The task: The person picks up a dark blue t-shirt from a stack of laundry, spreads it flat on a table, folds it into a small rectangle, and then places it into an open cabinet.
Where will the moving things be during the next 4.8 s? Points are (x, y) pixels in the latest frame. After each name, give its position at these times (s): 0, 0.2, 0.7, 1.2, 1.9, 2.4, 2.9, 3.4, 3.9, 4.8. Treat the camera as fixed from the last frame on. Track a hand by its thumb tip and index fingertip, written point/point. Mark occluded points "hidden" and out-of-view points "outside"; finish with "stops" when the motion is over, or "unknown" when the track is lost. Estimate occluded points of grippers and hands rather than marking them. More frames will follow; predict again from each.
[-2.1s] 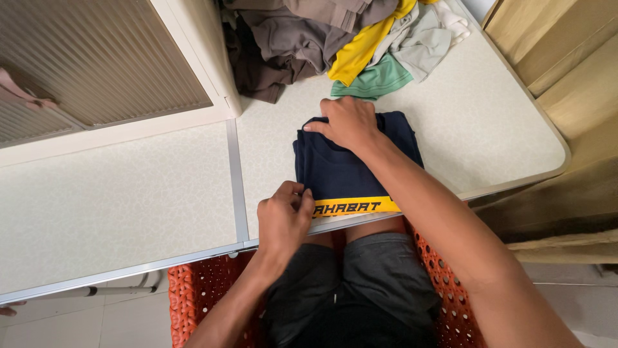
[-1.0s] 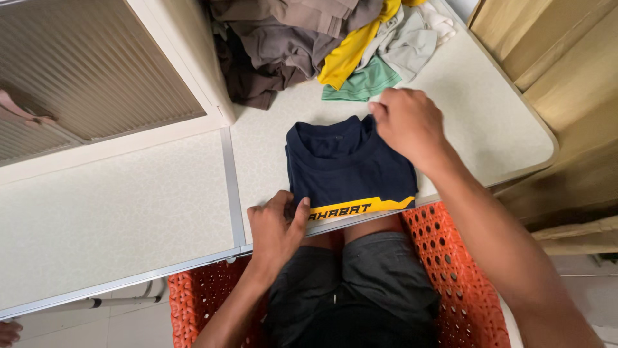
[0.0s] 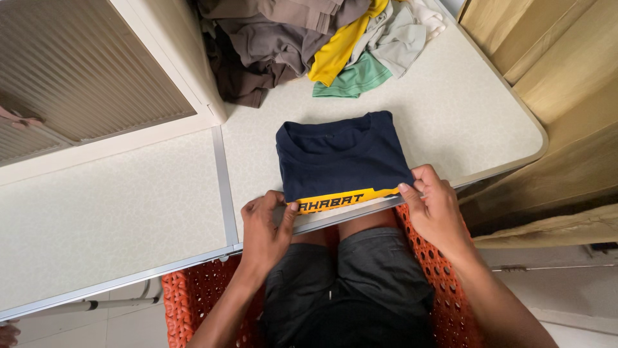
left hand: (298, 205)/(288, 205) (296, 206)/(288, 211) (309, 212)/(306, 210) (295, 190)/(294, 191) (302, 224)/(304, 215) (294, 230)/(300, 224) (284, 205)/(287, 203) (296, 194)/(301, 199) (275, 180)/(272, 188) (315, 146)/(302, 119)
right hand: (403, 185)/(407, 184) (401, 181)/(405, 180) (404, 188)/(411, 194) (404, 193)/(401, 186) (401, 184)/(396, 181) (400, 183)/(400, 186) (417, 186)/(421, 193) (385, 146)/(402, 148) (382, 137)/(402, 129) (376, 124)/(381, 125)

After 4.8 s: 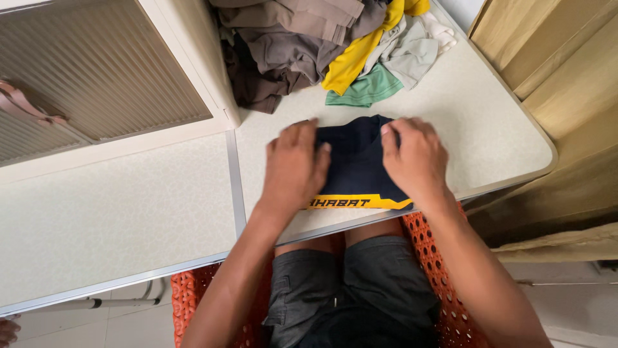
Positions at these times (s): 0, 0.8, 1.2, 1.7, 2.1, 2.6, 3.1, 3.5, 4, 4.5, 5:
dark blue t-shirt with yellow print: (352, 165) (349, 163) (350, 161) (353, 171) (321, 171) (169, 194) (130, 230) (129, 228) (126, 231) (119, 227) (120, 232)
ribbed translucent cabinet door: (110, 72) (110, 72) (110, 72) (110, 72) (110, 72) (110, 72) (110, 72) (105, 54) (91, 64) (184, 99) (218, 96)
left hand: (326, 151)/(313, 124) (303, 164)/(270, 145) (313, 161)/(289, 163) (312, 170)/(301, 154) (280, 176)/(276, 146) (117, 192)/(116, 172) (74, 233)/(64, 223) (73, 230)/(64, 218) (69, 231)/(61, 220) (61, 231)/(56, 221) (58, 237)/(55, 228)
right hand: (385, 132)/(390, 133) (389, 180)/(413, 154) (392, 166)/(404, 157) (390, 170)/(390, 147) (355, 170)/(363, 135) (211, 182)/(214, 178) (50, 137)/(48, 93) (47, 135)/(59, 99) (44, 141)/(68, 122) (202, 197)/(227, 198) (263, 176)/(242, 214)

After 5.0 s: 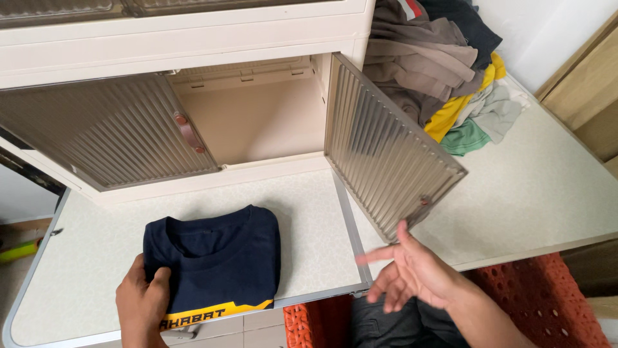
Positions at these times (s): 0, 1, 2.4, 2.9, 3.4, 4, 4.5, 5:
dark blue t-shirt with yellow print: (213, 267) (216, 255) (262, 112) (274, 106) (277, 93) (288, 86) stops
ribbed translucent cabinet door: (386, 150) (383, 134) (383, 134) (383, 134) (383, 134) (383, 134) (383, 134) (340, 148)
left hand: (162, 269)/(155, 258) (179, 250)/(183, 251) (248, 116)/(220, 111) (251, 146)/(246, 144) (270, 138)/(258, 131) (275, 131)/(265, 132) (368, 152)/(349, 119) (343, 224)/(333, 209)
right hand: (398, 223)/(362, 257) (264, 233)/(290, 253) (291, 110)/(312, 88) (295, 144)/(298, 142) (292, 139)/(298, 133) (273, 156)/(285, 149) (357, 306)/(336, 278) (402, 246)/(386, 224)

